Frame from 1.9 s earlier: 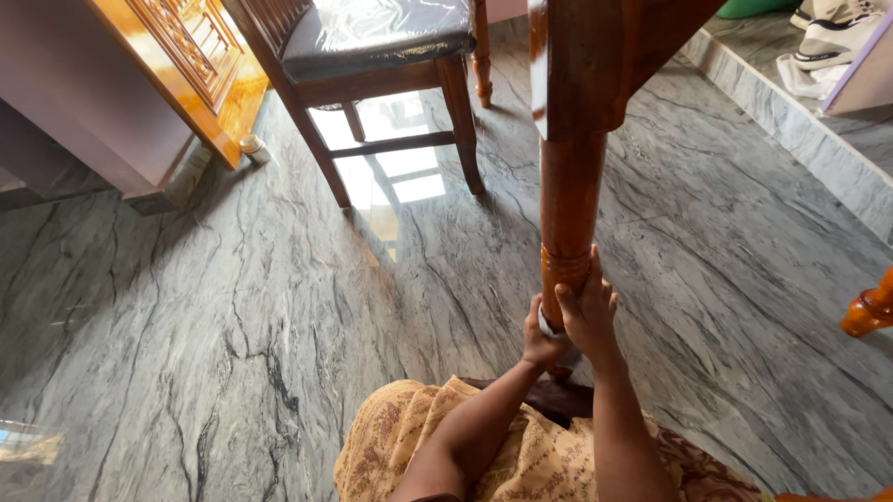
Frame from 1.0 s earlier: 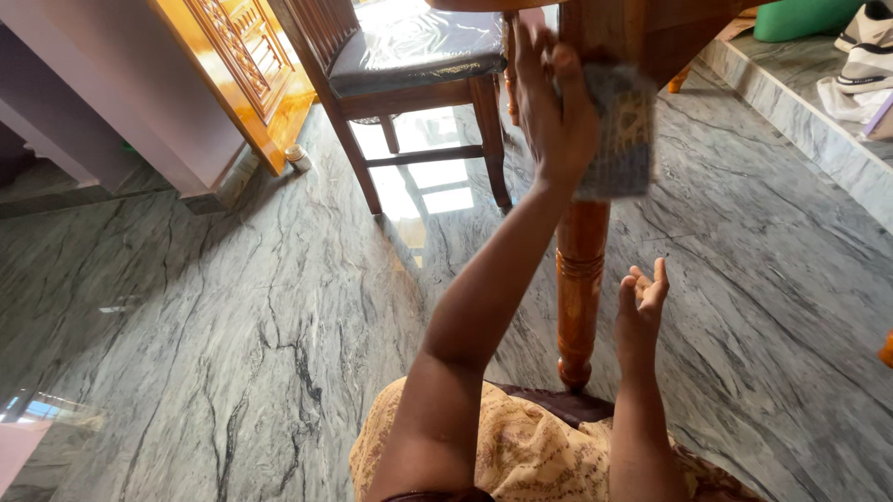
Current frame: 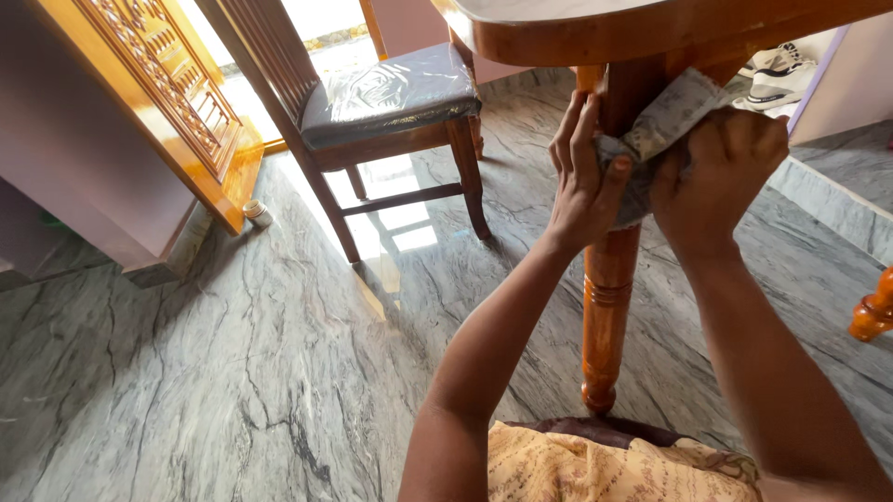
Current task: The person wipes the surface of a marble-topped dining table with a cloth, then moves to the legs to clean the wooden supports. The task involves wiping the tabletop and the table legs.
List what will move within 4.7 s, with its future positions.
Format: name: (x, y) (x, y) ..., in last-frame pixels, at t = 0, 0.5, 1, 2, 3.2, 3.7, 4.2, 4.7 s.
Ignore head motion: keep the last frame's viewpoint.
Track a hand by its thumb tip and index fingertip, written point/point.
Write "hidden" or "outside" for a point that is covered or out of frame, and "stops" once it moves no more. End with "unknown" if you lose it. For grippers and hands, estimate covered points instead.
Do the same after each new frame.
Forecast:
grey cleaning cloth: (653, 137) (629, 159) (579, 116) (614, 298) (600, 424) (617, 353) (594, 200) (618, 122)
left hand: (624, 157)/(585, 100) (579, 216)/(538, 189) (600, 311)/(604, 293) (582, 314)/(590, 299) (618, 335)/(587, 287) (593, 315)/(574, 280) (539, 303)/(550, 285) (553, 307)/(564, 296)
right hand: (682, 160)/(691, 146) (574, 207)/(586, 166) (582, 129)/(597, 60) (581, 297)/(615, 265) (583, 416)/(589, 372) (571, 339)/(626, 295) (552, 203)/(590, 161) (590, 151)/(588, 113)

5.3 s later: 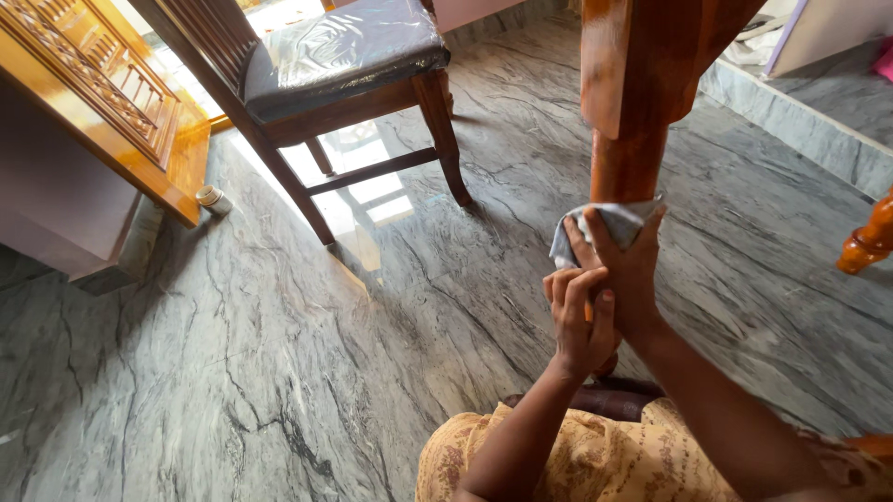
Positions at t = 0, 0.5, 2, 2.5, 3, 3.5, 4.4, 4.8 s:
grey cleaning cloth: (600, 229) (611, 279) (604, 340) (626, 297) (617, 309) (609, 322) (604, 348) (596, 313)
left hand: (602, 293)/(598, 274) (605, 282)/(584, 253) (622, 354)/(591, 322) (631, 296)/(580, 255) (629, 324)/(588, 281) (626, 337)/(589, 303) (612, 374)/(581, 331) (622, 327)/(599, 291)
right hand: (575, 253)/(570, 222) (587, 328)/(609, 292) (593, 367)/(600, 333) (600, 312)/(643, 266) (595, 325)/(601, 294) (598, 345)/(598, 319) (602, 380)/(595, 349) (608, 319)/(631, 270)

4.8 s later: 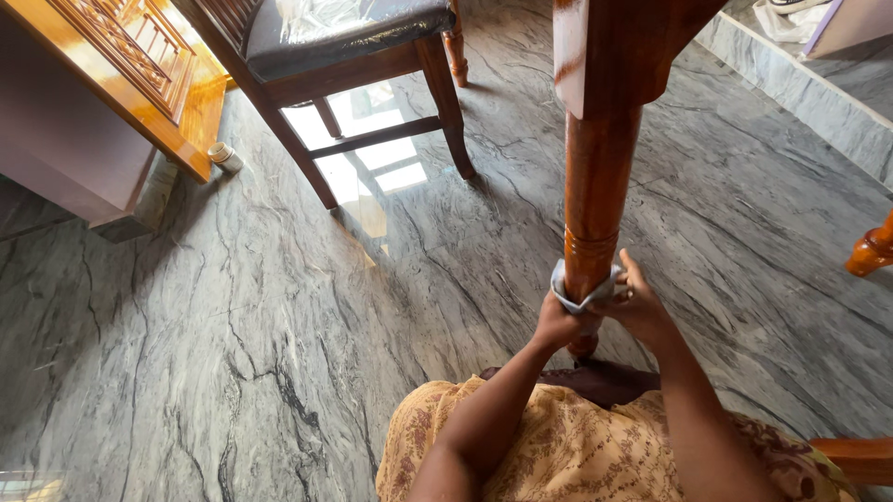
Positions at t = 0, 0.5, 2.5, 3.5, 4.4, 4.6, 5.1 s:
grey cleaning cloth: (579, 296) (583, 299) (548, 50) (586, 255) (601, 338) (602, 334) (578, 234)
left hand: (602, 312)/(585, 274) (594, 320)/(573, 280) (582, 275)/(560, 226) (602, 300)/(585, 269) (590, 288)/(580, 264) (585, 283)/(578, 265) (562, 276)/(554, 255)
right hand: (589, 303)/(622, 254) (563, 312)/(590, 280) (575, 20)/outside (571, 242)/(603, 194) (584, 302)/(576, 305) (584, 307)/(589, 291) (564, 227)/(641, 178)

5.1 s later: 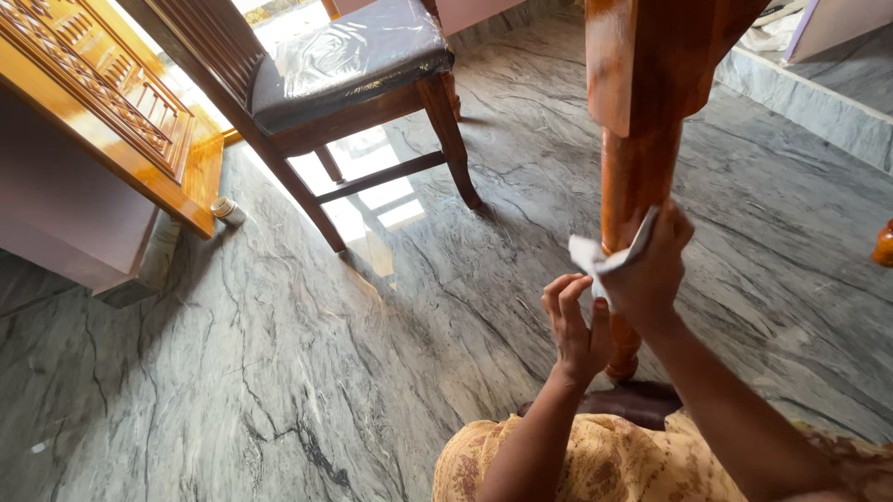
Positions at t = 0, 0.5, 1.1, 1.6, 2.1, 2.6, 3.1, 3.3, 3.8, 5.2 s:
grey cleaning cloth: (610, 257) (613, 232) (614, 295) (611, 314) (610, 328) (602, 347) (601, 356) (604, 353) (612, 332) (617, 272)
left hand: (599, 300)/(589, 279) (594, 297)/(587, 276) (616, 311)/(592, 275) (631, 325)/(597, 298) (631, 337)/(598, 315) (630, 356)/(595, 340) (636, 362)/(603, 348) (633, 363)/(602, 347) (640, 346)/(611, 326) (627, 322)/(571, 276)
right hand: (592, 251)/(669, 197) (578, 244)/(652, 199) (587, 304)/(640, 260) (596, 329)/(619, 290) (597, 341)/(614, 307) (596, 358)/(596, 325) (592, 380)/(590, 350) (601, 382)/(596, 342) (602, 353)/(601, 322) (585, 267)/(637, 228)

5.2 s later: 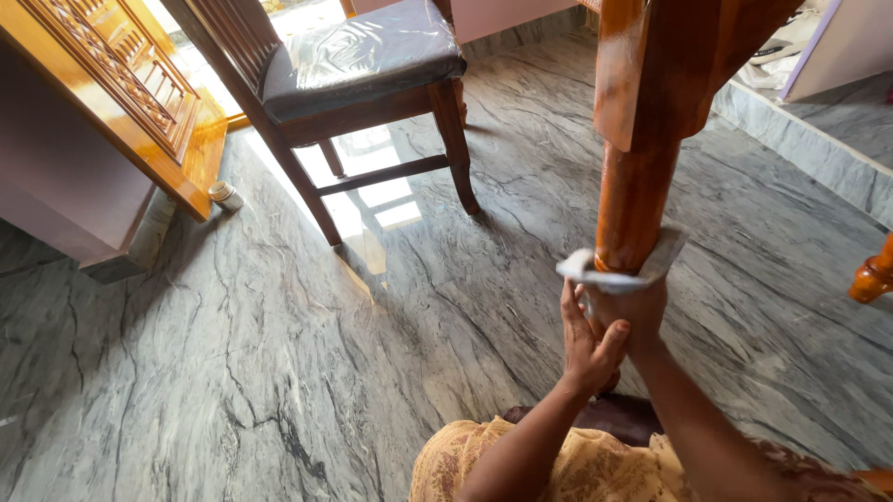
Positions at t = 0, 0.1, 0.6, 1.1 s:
grey cleaning cloth: (619, 275) (623, 241) (604, 152) (605, 108)
right hand: (589, 268)/(642, 233) (591, 238)/(665, 200) (604, 135)/(709, 69) (613, 100)/(675, 38)

